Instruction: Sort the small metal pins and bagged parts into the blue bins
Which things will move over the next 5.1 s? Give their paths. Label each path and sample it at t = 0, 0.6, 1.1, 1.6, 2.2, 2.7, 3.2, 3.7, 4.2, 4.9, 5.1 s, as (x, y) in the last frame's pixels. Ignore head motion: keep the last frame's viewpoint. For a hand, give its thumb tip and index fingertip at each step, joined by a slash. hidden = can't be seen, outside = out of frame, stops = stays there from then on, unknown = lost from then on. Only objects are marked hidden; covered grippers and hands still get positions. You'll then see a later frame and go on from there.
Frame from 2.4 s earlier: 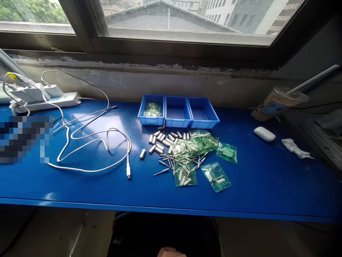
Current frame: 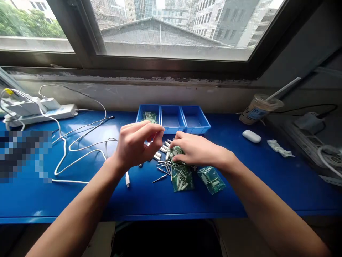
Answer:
green plastic bag of metal parts: (177, 152) (178, 146) (176, 135) (173, 126) (172, 127) (172, 128) (172, 126) (171, 128) (169, 122) (168, 125) (168, 126)
left hand: (160, 130)/(163, 134) (170, 144)/(171, 145) (176, 144)/(172, 142) (175, 139)/(169, 139) (177, 142)/(166, 140) (177, 143)/(162, 142) (173, 138)/(173, 135) (161, 133)/(168, 123) (171, 133)/(161, 114) (168, 135)/(169, 130) (171, 138)/(164, 124)
right hand: (173, 159)/(171, 150) (172, 142)/(172, 140) (172, 140)/(180, 133) (171, 143)/(171, 133) (171, 142)/(170, 136) (170, 145)/(169, 137) (169, 142)/(171, 139) (177, 136)/(170, 124) (173, 135)/(175, 118) (173, 131)/(175, 124) (170, 133)/(171, 126)

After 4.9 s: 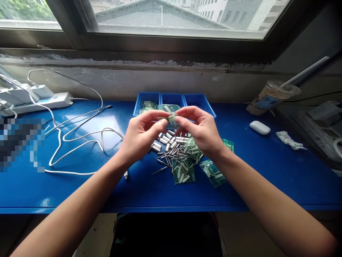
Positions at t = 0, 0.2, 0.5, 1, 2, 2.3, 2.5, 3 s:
green plastic bag of metal parts: (169, 116) (169, 117) (169, 118) (167, 116) (165, 120) (164, 121) (163, 120) (164, 123)
left hand: (168, 123)/(170, 118) (172, 127)/(164, 112) (164, 120)/(164, 117) (166, 123)/(164, 119) (170, 127)/(169, 117) stops
right hand: (175, 120)/(177, 112) (171, 122)/(172, 115) (172, 126)/(170, 119) (178, 125)/(166, 114) (180, 130)/(165, 121) (181, 132)/(166, 122) stops

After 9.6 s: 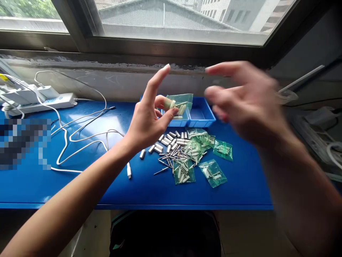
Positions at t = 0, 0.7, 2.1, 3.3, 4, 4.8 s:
green plastic bag of metal parts: (179, 106) (170, 118) hidden hidden hidden hidden
small metal pin: hidden hidden hidden hidden (176, 126) (189, 133)
left hand: (176, 114)/(172, 76) (169, 121)/(172, 124) (168, 133)/(174, 131) (172, 131)/(174, 122) (172, 132)/(178, 125) (160, 119)/(165, 116)
right hand: (204, 102)/(204, 81) (178, 118)/(174, 118) (177, 133)/(174, 133) (172, 125)/(173, 117) (172, 128)/(171, 126) (177, 121)/(175, 118)

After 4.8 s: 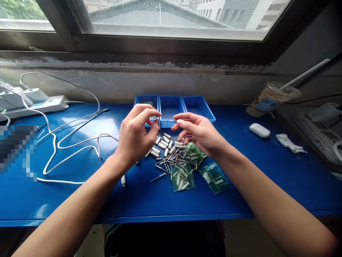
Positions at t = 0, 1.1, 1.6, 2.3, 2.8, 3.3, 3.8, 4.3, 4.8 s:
green plastic bag of pins and sleeves: (183, 178) (183, 178) (183, 178) (183, 178) (181, 175) (179, 168) (182, 144) (173, 122) (174, 123)
small metal pin: (188, 136) (167, 102) (165, 102) stops
left hand: (156, 121)/(162, 118) (159, 123)/(164, 123) (160, 124)/(165, 123) (159, 126)/(164, 123) (162, 129)/(166, 126) (164, 130)/(167, 127) (165, 119)/(166, 134) (172, 129)/(168, 129) (165, 127)/(172, 113)
right hand: (174, 123)/(172, 120) (171, 105)/(167, 104) (169, 101)/(166, 103) (166, 137)/(172, 133) (179, 187)/(176, 162) (175, 176)/(178, 163) (176, 147)/(182, 139) (170, 136)/(170, 128) (186, 119)/(174, 116)

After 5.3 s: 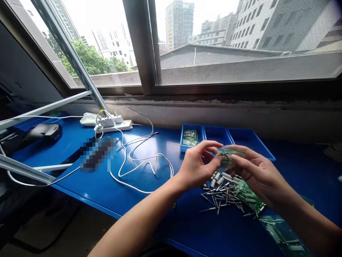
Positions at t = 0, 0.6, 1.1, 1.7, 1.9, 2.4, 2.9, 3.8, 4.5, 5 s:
green plastic bag of pins and sleeves: (230, 156) (247, 146) (252, 145) (246, 144) (246, 144) (242, 144) (242, 136) (193, 137) stops
left hand: (228, 160)/(223, 148) (212, 151)/(214, 140) (217, 153)/(220, 153) (218, 163)/(220, 164) (214, 165)/(215, 164) (217, 167)/(217, 167) (203, 149)/(204, 149) (204, 156)/(211, 153) (209, 160)/(214, 157) (223, 163)/(224, 164)
right hand: (229, 155)/(223, 148) (271, 151)/(249, 146) (263, 138)/(254, 139) (235, 180)/(234, 182) (240, 160)/(242, 166) (242, 142)/(242, 145) (245, 131)/(236, 132) (225, 193)/(223, 191) (222, 194)/(225, 197) (232, 172)/(236, 171)

